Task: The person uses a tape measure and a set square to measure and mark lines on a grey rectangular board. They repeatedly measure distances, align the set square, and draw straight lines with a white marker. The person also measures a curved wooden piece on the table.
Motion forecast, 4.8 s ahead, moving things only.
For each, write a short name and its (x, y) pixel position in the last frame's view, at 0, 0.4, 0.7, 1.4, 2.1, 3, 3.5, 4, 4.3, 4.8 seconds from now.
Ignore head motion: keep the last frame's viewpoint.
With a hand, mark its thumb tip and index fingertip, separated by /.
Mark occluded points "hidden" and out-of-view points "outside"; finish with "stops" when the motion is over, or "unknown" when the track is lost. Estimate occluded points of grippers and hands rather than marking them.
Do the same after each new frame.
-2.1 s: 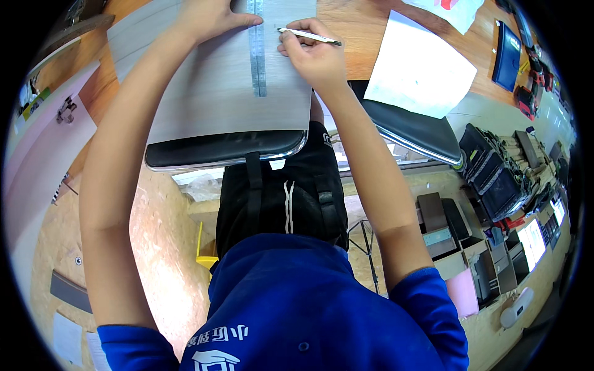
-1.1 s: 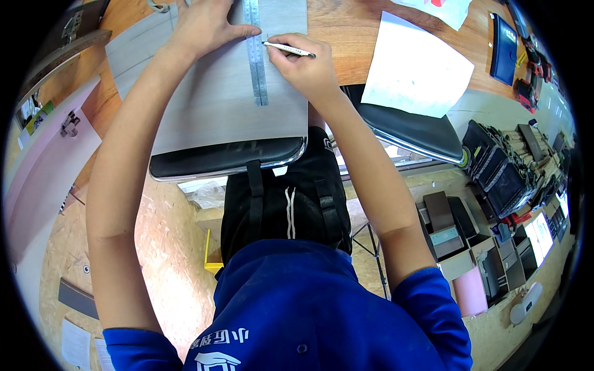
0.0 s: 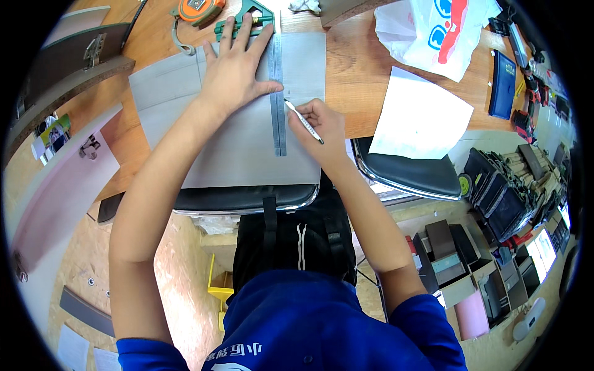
steel combination square with green head: (276, 78) (277, 78) (276, 78) (278, 77) (301, 62) (98, 262) (93, 242) (69, 242) (74, 242) (76, 240)
white marker pen: (304, 122) (306, 123) (309, 121) (313, 115) (341, 104) (366, 138) (215, 214) (181, 229) (179, 222) (186, 216)
left hand: (275, 82)/(269, 25) (273, 84)/(269, 26) (274, 82)/(269, 24) (278, 86)/(270, 23) (306, 46)/(282, 18) (91, 293)/(89, 294) (104, 259)/(115, 260) (76, 250)/(86, 251) (82, 249)/(93, 253) (84, 248)/(95, 251)
right hand: (291, 115)/(298, 115) (292, 114)/(298, 116) (295, 111)/(300, 112) (297, 107)/(301, 106) (328, 97)/(330, 91) (353, 129)/(337, 113) (205, 217)/(211, 199) (168, 224)/(179, 210) (170, 219)/(180, 208) (175, 210)/(185, 200)

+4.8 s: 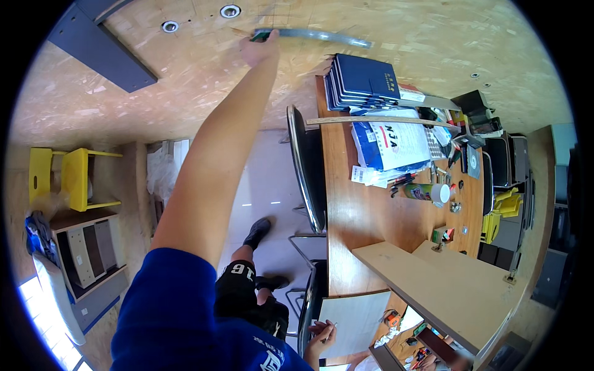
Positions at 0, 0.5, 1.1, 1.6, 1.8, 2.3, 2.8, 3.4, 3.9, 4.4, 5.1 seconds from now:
steel combination square with green head: (303, 33) (222, 43) (220, 32) stops
left hand: (279, 33)/(250, 40) (192, 51)/(173, 66) (190, 38)/(173, 55) (187, 38)/(171, 54) (185, 38)/(170, 53) (188, 37)/(179, 52) (186, 37)/(173, 53) (187, 37)/(173, 53) (187, 37)/(170, 53) (186, 37)/(179, 52) (186, 40)/(172, 54)

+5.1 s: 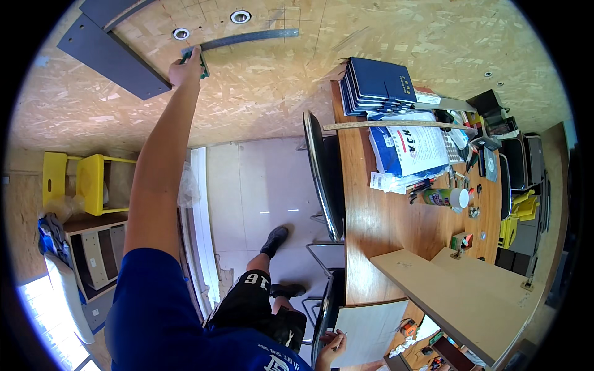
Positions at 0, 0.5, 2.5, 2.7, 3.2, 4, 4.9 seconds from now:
steel combination square with green head: (230, 40) (242, 52) (271, 47) (267, 47) (263, 45) (255, 44) (255, 40)
white marker pen: (339, 343) (336, 341) (330, 340) (327, 341) (325, 337) (328, 335) hidden
left hand: (198, 47)/(185, 62) (220, 80)/(224, 89) (266, 78)/(273, 81) (263, 76)/(270, 79) stops
right hand: (342, 335)/(337, 330) (338, 334)/(333, 330) (329, 332)/(323, 332) (325, 332)/(320, 332) (324, 328)/(319, 328) (324, 329)/(320, 327) (326, 324)/(320, 323)

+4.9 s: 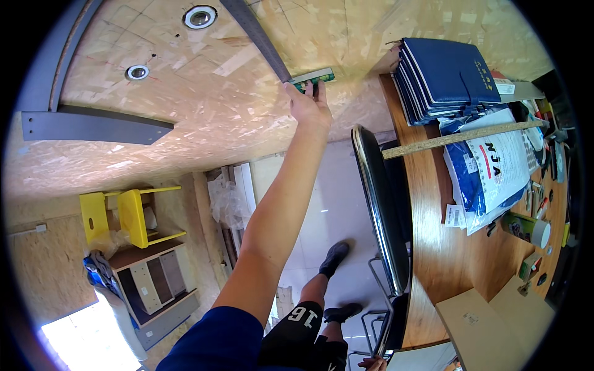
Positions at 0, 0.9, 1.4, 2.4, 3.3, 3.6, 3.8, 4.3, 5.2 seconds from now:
steel combination square with green head: (260, 39) (277, 43) (287, 48) (221, 51) (219, 50) (218, 51) (219, 51) (216, 50) (213, 50)
white marker pen: hidden (380, 368) (381, 367) (388, 366) (391, 368) stops
left hand: (282, 83)/(293, 80) (285, 81)/(295, 79) (249, 85)/(246, 91) (182, 83)/(170, 95) (181, 80)/(170, 93) (178, 80)/(168, 92) (180, 80)/(168, 93) (178, 80)/(167, 92) (175, 79)/(163, 91)
right hand: (378, 361)/(373, 358) (379, 361)/(374, 358) (382, 360)/(378, 358) (392, 360)/(387, 354) (393, 361)/(389, 356) (393, 361)/(389, 356) (394, 361)/(390, 356) (395, 360)/(390, 356) (399, 360)/(389, 357)

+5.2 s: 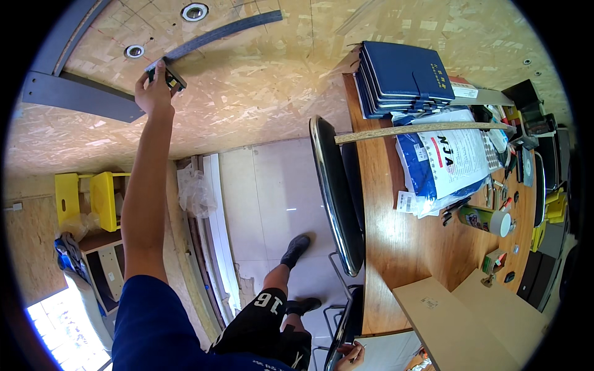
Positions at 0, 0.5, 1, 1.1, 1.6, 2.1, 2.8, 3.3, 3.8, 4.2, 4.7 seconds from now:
steel combination square with green head: (200, 41) (203, 40) (203, 41) (202, 41) (203, 41) (202, 42) (203, 42) (179, 59) (276, 310) outside (307, 370)
white marker pen: (356, 354) (358, 354) (357, 353) (358, 353) (358, 353) (361, 351) (361, 352) (354, 353) outside outside outside
left hand: (163, 62)/(150, 73) (164, 62)/(151, 73) (165, 62)/(151, 73) (165, 62)/(152, 73) (165, 63)/(153, 73) (163, 62)/(151, 73) (165, 62)/(152, 73) (149, 84)/(154, 82) (268, 300)/(265, 285) outside/(317, 370) (281, 352)/(276, 335)
right hand: (360, 347)/(350, 344) (359, 346)/(354, 341) (359, 345)/(354, 341) (359, 346)/(355, 341) (359, 346)/(356, 341) (360, 344)/(358, 340) (361, 344)/(359, 339) (356, 346)/(351, 341) outside outside outside

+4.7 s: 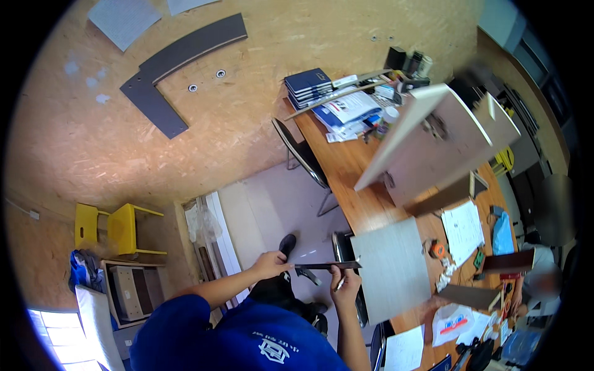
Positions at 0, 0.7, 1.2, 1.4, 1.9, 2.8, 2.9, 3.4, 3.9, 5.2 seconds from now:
steel combination square with green head: (317, 266) (239, 97) (240, 94) (237, 92) (237, 92) (234, 92) (235, 92) (244, 128) (319, 322) (376, 260)
white marker pen: (341, 282) (303, 177) (304, 219) (306, 221) (315, 226) (314, 234) (314, 236) (317, 274) (350, 351) (377, 330)
left hand: (292, 268)/(285, 260) (238, 97)/(247, 104) (240, 94)/(247, 101) (238, 93)/(245, 99) (239, 92)/(246, 99) (235, 90)/(243, 97) (235, 90)/(243, 97) (241, 131)/(238, 142) (312, 327)/(305, 317) (373, 267)/(365, 266)
right hand: (333, 266)/(334, 265) (296, 175)/(295, 175) (297, 214)/(296, 216) (299, 216)/(298, 217) (309, 220)/(308, 222) (308, 229)/(307, 231) (309, 230)/(308, 232) (310, 266)/(308, 267) (344, 344)/(348, 339) (377, 321)/(378, 317)

